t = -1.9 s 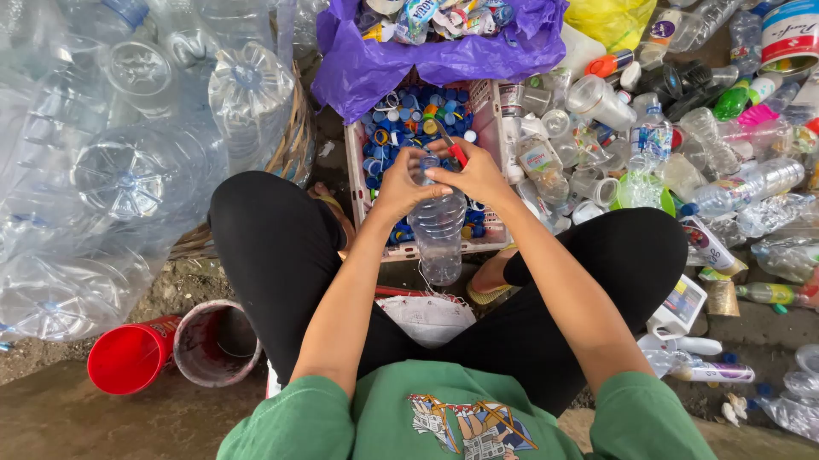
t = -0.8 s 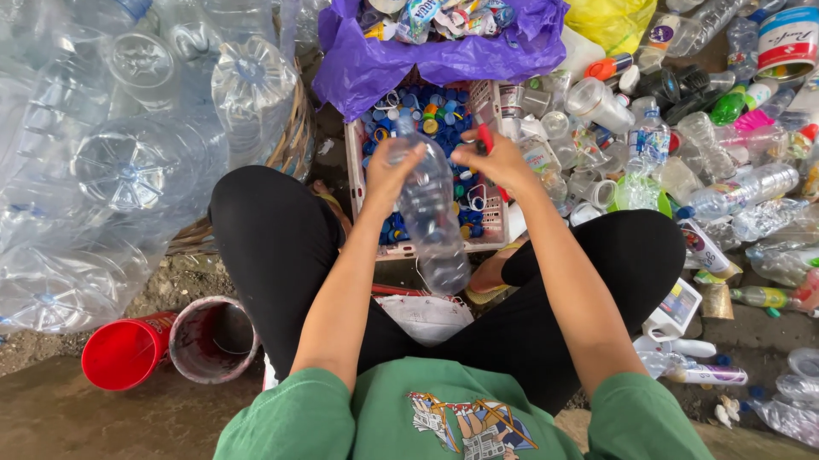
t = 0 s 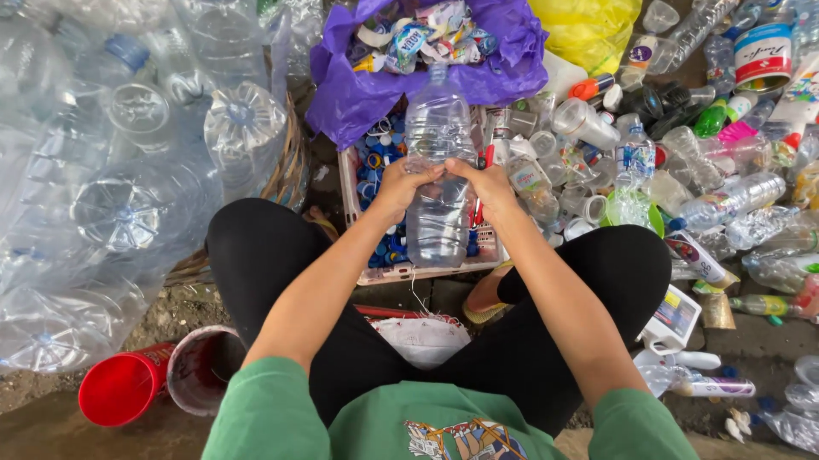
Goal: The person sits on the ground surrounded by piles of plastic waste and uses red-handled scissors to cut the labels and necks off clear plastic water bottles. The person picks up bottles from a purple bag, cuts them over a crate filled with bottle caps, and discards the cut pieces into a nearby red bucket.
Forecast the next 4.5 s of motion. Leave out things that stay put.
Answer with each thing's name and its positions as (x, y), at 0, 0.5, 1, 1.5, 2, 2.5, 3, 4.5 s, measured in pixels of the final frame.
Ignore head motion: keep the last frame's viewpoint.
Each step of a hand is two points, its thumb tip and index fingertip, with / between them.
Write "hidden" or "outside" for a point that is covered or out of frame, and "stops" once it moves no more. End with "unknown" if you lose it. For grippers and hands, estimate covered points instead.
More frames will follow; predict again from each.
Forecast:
clear unlabeled plastic bottle: (438, 172) (436, 171) (437, 187) (465, 157) (440, 121) (418, 141) (441, 165) (457, 84)
red utility knife: (486, 166) (483, 176) (488, 169) (513, 164) (484, 166) (469, 179) (488, 170) (490, 176)
left hand: (446, 169)/(434, 166) (432, 143)/(426, 145) (443, 159)/(433, 161) (454, 188)/(434, 173) (442, 146)/(426, 150) (422, 138)/(408, 135) (450, 159)/(433, 160) (437, 152)/(432, 173)
right hand: (447, 160)/(465, 173) (456, 150)/(468, 169) (450, 155)/(474, 166) (494, 130)/(504, 148) (455, 151)/(469, 161) (424, 173)/(439, 177) (449, 159)/(469, 171) (454, 160)/(471, 171)

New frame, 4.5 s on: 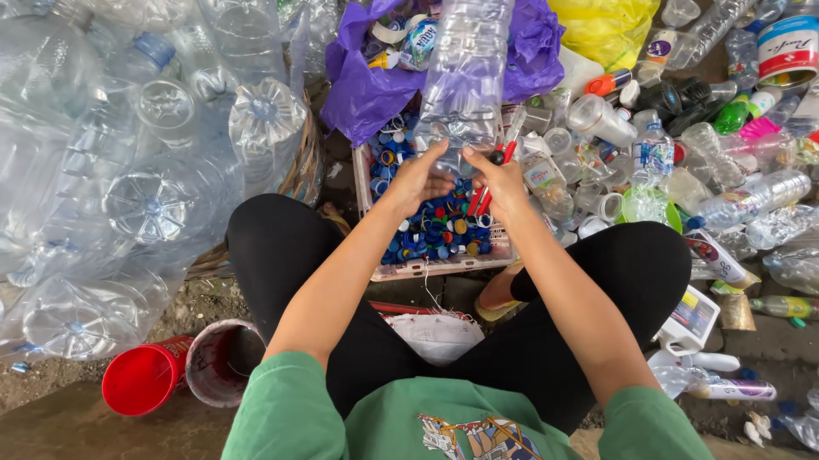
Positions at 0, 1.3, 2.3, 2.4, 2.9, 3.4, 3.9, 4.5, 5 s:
clear unlabeled plastic bottle: (466, 70) (405, 89) (426, 142) (418, 143) (434, 177) (447, 176) (496, 126) (452, 51) outside
red utility knife: (499, 164) (465, 186) (475, 155) (467, 159) (501, 146) (506, 139) (556, 142) (505, 181) (550, 122)
left hand: (446, 141)/(440, 162) (402, 114)/(399, 136) (411, 105)/(407, 115) (414, 106)/(406, 117) (450, 141)/(436, 146) (454, 145)/(445, 148) (465, 151)/(456, 148) (430, 121)/(429, 112) (459, 150)/(445, 142)
right hand: (462, 148)/(479, 160) (432, 171)/(447, 182) (440, 165)/(451, 160) (434, 173)/(444, 165) (480, 127)/(483, 141) (470, 127)/(486, 140) (553, 94)/(553, 119) (482, 151)/(482, 154) (528, 74)/(533, 74)

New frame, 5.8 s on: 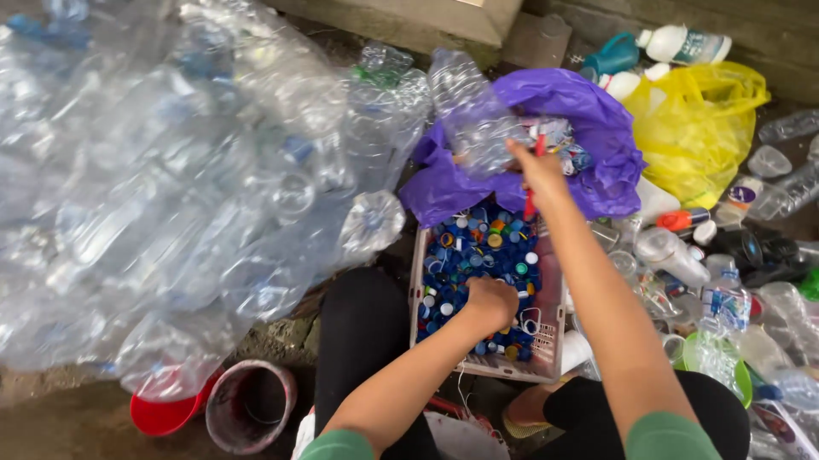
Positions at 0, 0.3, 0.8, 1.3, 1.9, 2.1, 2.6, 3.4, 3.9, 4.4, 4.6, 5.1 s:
clear unlabeled plastic bottle: (471, 112) (418, 88) (402, 92) stops
red utility knife: (536, 164) (484, 132) (620, 211) outside (710, 419) (725, 397) (702, 382) (562, 196) (537, 275) (508, 262) (506, 271) (532, 272)
crumpled clear Aqua bottle: (719, 326) (719, 326) (719, 326) (719, 326) (719, 326) (719, 326) (794, 316) (512, 253) (487, 200) (486, 195) (478, 190) (473, 184)
blue and white Aqua label: (726, 307) (726, 307) (726, 307) (726, 307) (726, 307) (726, 307) (776, 304) (497, 316) (483, 268) (481, 269) (478, 264) (481, 257)
left hand: (514, 322)/(500, 301) (512, 337)/(497, 313) (505, 331)/(494, 307) (492, 336)/(476, 316) (461, 317)/(444, 296) (450, 316)/(433, 297) (445, 314)/(430, 296) (515, 249)/(510, 228) (483, 200)/(481, 190) (477, 197)/(472, 190) (468, 191)/(465, 185) (465, 184)/(463, 176)
right hand: (510, 145)/(523, 162) (465, 108)/(470, 130) (602, 201)/(606, 201) outside (702, 387)/(692, 407) (712, 358)/(703, 392) (687, 356)/(689, 373) (551, 206)/(563, 183) (524, 292)/(537, 268) (501, 278)/(517, 269) (497, 287)/(516, 281) (521, 285)/(532, 281)

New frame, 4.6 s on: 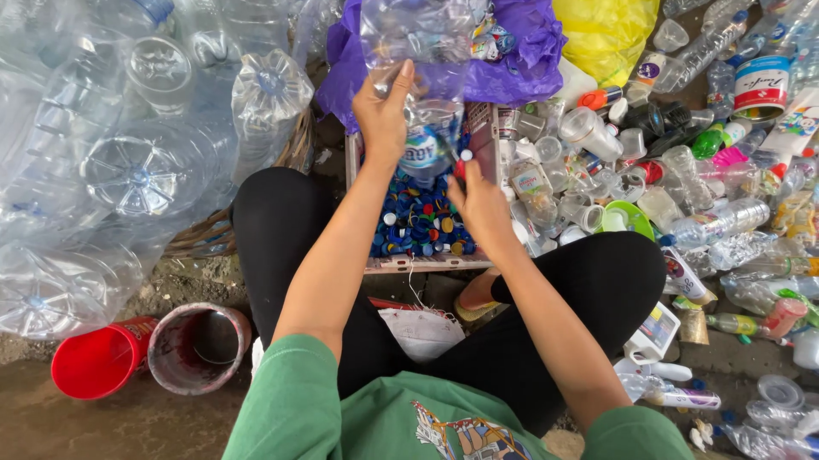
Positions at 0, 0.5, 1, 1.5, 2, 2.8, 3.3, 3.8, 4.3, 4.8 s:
red utility knife: (458, 164) (483, 163) (464, 155) hidden hidden hidden (483, 58) (504, 69) (504, 146) (504, 150)
crumpled clear Aqua bottle: (422, 74) (418, 68) (416, 72) (412, 78) (433, 82) (377, 49) (377, 31) (394, 57) (459, 78) (464, 77)
blue and white Aqua label: (427, 146) (430, 136) (430, 144) (433, 140) (510, 123) (451, 22) outside (435, 4) stops
left hand: (411, 70)/(408, 66) (407, 60)/(404, 53) (406, 61)/(405, 51) (398, 63)/(398, 66) (419, 61)/(422, 56) (372, 59)/(361, 63) (376, 45)/(358, 61) (388, 54)/(381, 57) (450, 87)/(429, 88) (459, 119)/(447, 116)
right hand: (451, 181)/(469, 173) (474, 176)/(484, 172) (464, 166)/(473, 129) (474, 157)/(475, 130) (529, 143)/(536, 127) (498, 12)/outside (490, 9)/(475, 34) (469, 85)/(477, 64) (475, 130)/(493, 147) (475, 141)/(491, 154)

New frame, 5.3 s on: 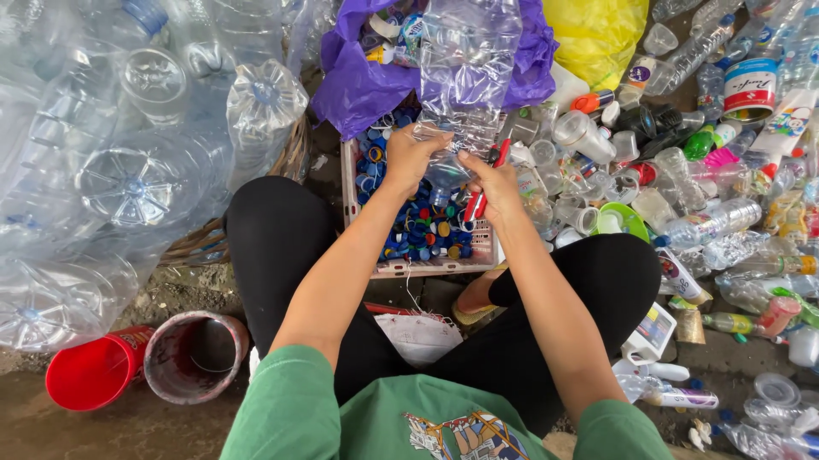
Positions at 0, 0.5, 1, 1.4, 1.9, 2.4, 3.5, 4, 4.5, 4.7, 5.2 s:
red utility knife: (491, 172) (501, 169) (497, 174) (496, 176) (489, 178) (509, 161) (502, 144) (588, 108) (520, 147) (504, 151) (510, 140)
crumpled clear Aqua bottle: (463, 92) (486, 86) (484, 85) (475, 86) (454, 90) (473, 130) (443, 165) (500, 118) (406, 84) (403, 81) (401, 72)
left hand: (452, 137)/(441, 133) (478, 138)/(459, 144) (466, 136)/(455, 145) (458, 144)/(455, 157) (436, 106)/(432, 114) (452, 139)/(447, 143) (445, 131)/(457, 112) (454, 164)/(447, 146) (420, 103)/(422, 104) (417, 103)/(419, 105) (414, 99)/(426, 108)
right hand: (459, 155)/(474, 160) (481, 138)/(492, 154) (471, 147)/(489, 159) (466, 153)/(481, 153) (458, 157)/(471, 167) (475, 145)/(493, 156) (476, 144)/(492, 114) (538, 99)/(577, 78) (494, 134)/(495, 133) (486, 151)/(497, 134) (473, 149)/(495, 139)

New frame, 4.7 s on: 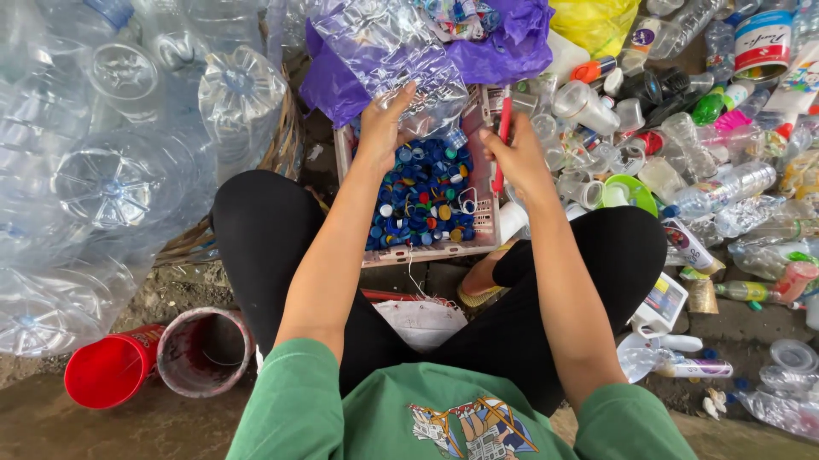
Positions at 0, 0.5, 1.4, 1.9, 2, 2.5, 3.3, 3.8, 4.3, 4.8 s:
red utility knife: (503, 134) (509, 123) (511, 115) (466, 145) (465, 147) (455, 153) (455, 153) (453, 153) (454, 158) (453, 162)
crumpled clear Aqua bottle: (394, 66) (392, 56) (435, 198) (411, 206) (410, 203) (405, 203) (410, 211) (407, 211) (401, 196) (399, 209)
left hand: (409, 89)/(412, 90) (406, 84)/(421, 93) (474, 155)/(453, 130) (442, 158)/(423, 135) (432, 163)/(423, 138) (424, 160)/(431, 145) (420, 175)/(428, 153) (417, 174)/(426, 154) (406, 158)/(414, 154) (412, 158)/(417, 151)
right hand: (484, 136)/(496, 117) (471, 133)/(494, 122) (484, 126)/(496, 113) (456, 155)/(467, 147) (458, 156)/(467, 149) (451, 158)/(461, 143) (449, 158)/(462, 147) (446, 160)/(459, 150) (450, 164)/(458, 160) (450, 164)/(466, 158)

